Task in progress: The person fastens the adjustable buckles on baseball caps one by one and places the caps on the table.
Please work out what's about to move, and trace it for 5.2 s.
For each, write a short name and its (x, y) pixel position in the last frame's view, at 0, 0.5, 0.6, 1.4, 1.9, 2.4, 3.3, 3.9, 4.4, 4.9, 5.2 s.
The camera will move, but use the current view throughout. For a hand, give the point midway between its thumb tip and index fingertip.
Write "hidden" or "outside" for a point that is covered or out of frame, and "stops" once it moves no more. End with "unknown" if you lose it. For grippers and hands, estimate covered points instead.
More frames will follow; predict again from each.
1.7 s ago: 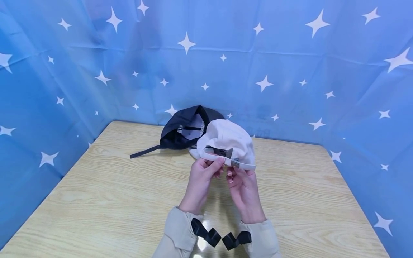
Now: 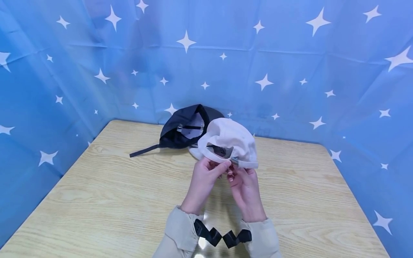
left hand: (234, 161) (233, 162) (233, 162) (228, 159) (230, 160) (230, 160) (227, 158) (225, 158) (229, 160) stops

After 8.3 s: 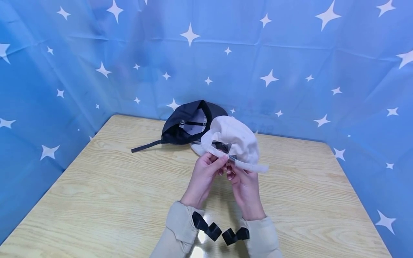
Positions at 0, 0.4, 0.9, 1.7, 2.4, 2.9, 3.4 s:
left hand: (232, 156) (236, 159) (235, 160) (233, 157) (211, 144) (206, 142) (208, 143)
right hand: (238, 161) (237, 163) (235, 163) (235, 162) (245, 158) (261, 155) (264, 159)

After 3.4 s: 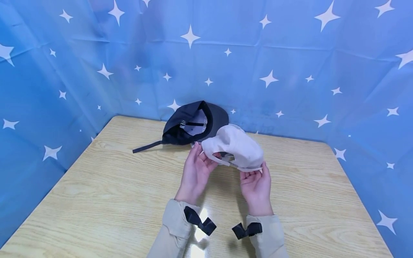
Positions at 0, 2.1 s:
white Colorado baseball cap: (235, 147) (250, 166)
left hand: (208, 143) (233, 164)
right hand: (265, 159) (278, 160)

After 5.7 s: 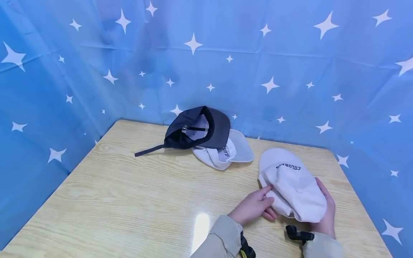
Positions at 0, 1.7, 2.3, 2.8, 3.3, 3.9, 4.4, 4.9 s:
left hand: (279, 192) (273, 189) (273, 185) (262, 183) (238, 172) (216, 159) stops

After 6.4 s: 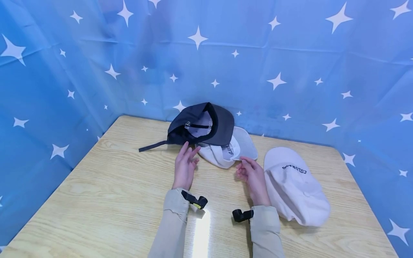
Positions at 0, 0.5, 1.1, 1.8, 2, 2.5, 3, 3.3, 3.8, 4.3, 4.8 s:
black baseball cap: (201, 125) (197, 130) (199, 133) (213, 131) (222, 134) (237, 146) (237, 148) (239, 154) (241, 149) (239, 148) (237, 145)
left hand: (194, 145) (193, 147) (193, 146) (210, 149) (215, 152) (226, 157) (216, 152) (217, 158) (209, 158) (212, 157) (205, 150)
right hand: (247, 159) (248, 157) (244, 155) (248, 152) (256, 151) (268, 149) (262, 152) (262, 155) (273, 153) (272, 151) (257, 158)

